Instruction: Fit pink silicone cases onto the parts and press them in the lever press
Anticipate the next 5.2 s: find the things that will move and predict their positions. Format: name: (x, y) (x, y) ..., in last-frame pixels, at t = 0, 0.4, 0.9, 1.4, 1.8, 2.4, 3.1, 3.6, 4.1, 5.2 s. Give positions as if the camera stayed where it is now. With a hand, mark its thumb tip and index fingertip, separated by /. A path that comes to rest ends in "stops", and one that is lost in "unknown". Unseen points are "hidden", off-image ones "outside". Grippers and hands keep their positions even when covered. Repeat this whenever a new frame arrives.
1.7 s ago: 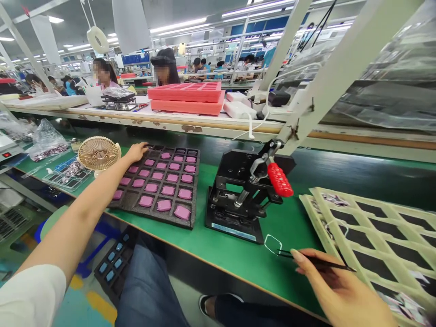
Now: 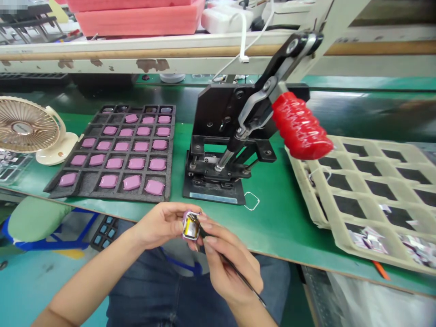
black tweezers: (232, 266) (226, 270) (342, 142) outside (417, 234) (372, 225) (266, 253) (202, 270) (203, 269) (247, 325)
pink watch body with yellow battery: (191, 226) (192, 225) (194, 218) (192, 221) (198, 221) (203, 221) (202, 232) (186, 234) (189, 233) (222, 296)
white adhesive liner ring: hidden hidden (291, 145) (271, 136) (271, 136) (271, 136) hidden hidden hidden hidden
left hand: (187, 228)/(200, 210) (187, 222)/(199, 209) (189, 216)/(195, 204) (191, 213)/(195, 208) (198, 217)/(196, 206) (202, 209)/(201, 205) (201, 220)/(199, 216) (192, 237)/(187, 218) (197, 240)/(188, 221) (221, 304)/(210, 262)
right hand: (208, 243)/(206, 243) (204, 242)/(204, 241) (311, 140)/(306, 136) (419, 112)/(377, 120) (383, 233)/(378, 234) (345, 232)/(362, 237) (253, 244)/(252, 239) (201, 255)/(196, 251) (202, 254)/(198, 251) outside/(229, 282)

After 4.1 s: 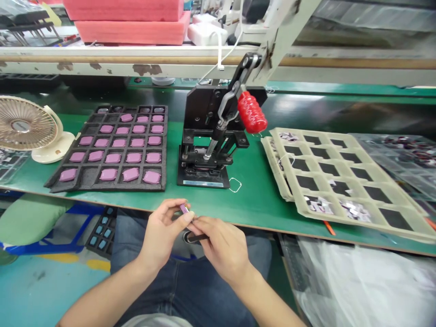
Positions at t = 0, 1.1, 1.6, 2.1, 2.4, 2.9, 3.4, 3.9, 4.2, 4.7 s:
black tweezers: (198, 238) (233, 275) outside outside (239, 268) (207, 269) (203, 269) (195, 267) (203, 257) (203, 268)
pink watch body with yellow battery: (185, 211) (214, 257) (225, 271) (221, 267) (203, 255) (189, 244) (188, 243) (185, 235) (188, 244) (193, 257)
pink case cover: hidden hidden outside outside (217, 247) (193, 242) (189, 242) (185, 233) (188, 243) (193, 256)
left hand: (192, 213)/(184, 202) (213, 261)/(203, 236) (233, 277)/(220, 254) (220, 263)/(225, 252) (199, 251)/(207, 236) (190, 250)/(192, 232) (188, 252)/(191, 233) (190, 241)/(189, 220) (185, 247)/(188, 229) (193, 262)/(198, 245)
right hand: (196, 228)/(193, 224) (210, 279)/(219, 246) outside outside (220, 250)/(219, 244) (197, 260)/(197, 243) (193, 257)/(192, 245) (195, 253)/(193, 237) (190, 253)/(190, 241) (199, 250)/(191, 268)

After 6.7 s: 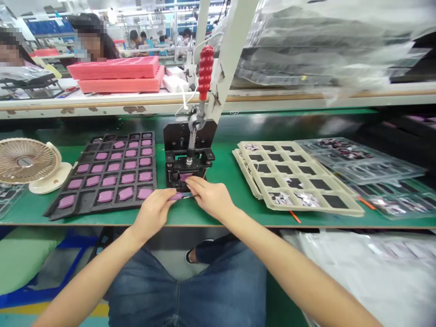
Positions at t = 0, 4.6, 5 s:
black tweezers: (191, 195) (225, 222) (197, 244)
pink watch body with yellow battery: hidden (136, 172) (165, 229)
left hand: (172, 199)/(178, 193) (132, 168)/(141, 160) (158, 227)/(165, 213)
right hand: (191, 184)/(187, 179) (210, 224)/(208, 218) (179, 239)/(175, 232)

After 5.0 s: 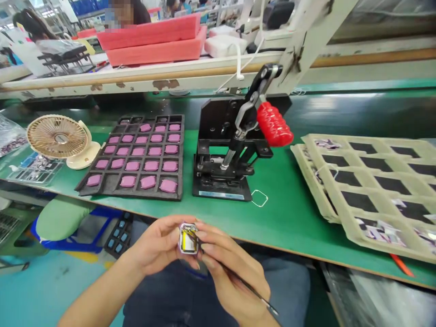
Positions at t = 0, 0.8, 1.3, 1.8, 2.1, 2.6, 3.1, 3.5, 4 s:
black tweezers: (233, 274) (240, 296) (236, 291) (267, 286) (346, 180) (375, 147) (381, 121) outside (367, 215)
pink watch body with yellow battery: (189, 239) (196, 247) (194, 245) (192, 233) (194, 244) (196, 257) (191, 261) (198, 261) (227, 276)
white adhesive liner ring: hidden hidden hidden (222, 251) (295, 161) (289, 168) (285, 174) stops
left hand: (180, 234)/(191, 219) (188, 240)/(200, 227) (187, 239)/(198, 226) (183, 232)/(194, 219) (185, 238)/(195, 227) (190, 246)/(199, 242) (186, 247)/(195, 242) (197, 252)/(197, 243) (227, 267)/(225, 258)
right hand: (206, 255)/(203, 250) (209, 264)/(207, 262) (209, 263)/(203, 261) (236, 263)/(239, 259) (314, 161)/(310, 160) (334, 137)/(327, 143) (357, 120)/(337, 131) outside (369, 227)/(372, 225)

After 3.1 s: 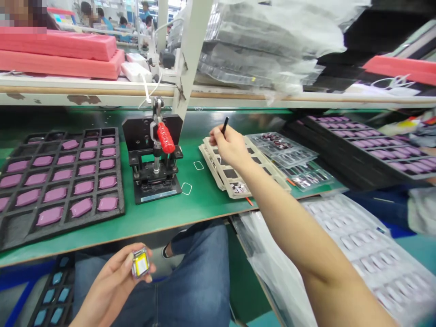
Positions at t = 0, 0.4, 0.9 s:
black tweezers: (224, 128) (290, 193) (234, 179)
pink watch body with yellow battery: (141, 263) (149, 259) (171, 258)
left hand: (134, 253)/(143, 245) (145, 252)/(147, 244) (169, 250)/(169, 244)
right hand: (216, 128)/(212, 134) (275, 189)/(274, 190) (235, 186)/(236, 184)

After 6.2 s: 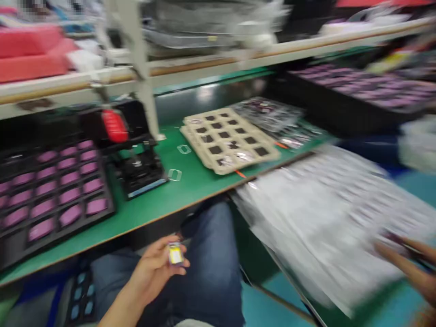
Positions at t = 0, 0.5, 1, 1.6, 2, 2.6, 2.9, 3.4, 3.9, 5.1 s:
black tweezers: hidden hidden (160, 241) (156, 262) (158, 268) (149, 279) (153, 258) (159, 252) (163, 272) (88, 32)
pink watch body with yellow battery: (176, 254) (139, 262) (125, 266) (130, 257) (130, 261) (131, 256) (128, 251) (139, 251) (148, 262) (137, 203)
pink case cover: hidden hidden (150, 243) (135, 255) (134, 258) (132, 254) (128, 250) (139, 250) (148, 262) (137, 203)
left hand: (172, 252)/(177, 239) (127, 265)/(148, 244) (114, 269)/(137, 246) (130, 271)/(127, 243) (134, 276)/(126, 246) (131, 267)/(126, 242) (123, 248)/(127, 237) (140, 257)/(131, 234) (137, 273)/(141, 271) (138, 206)/(143, 200)

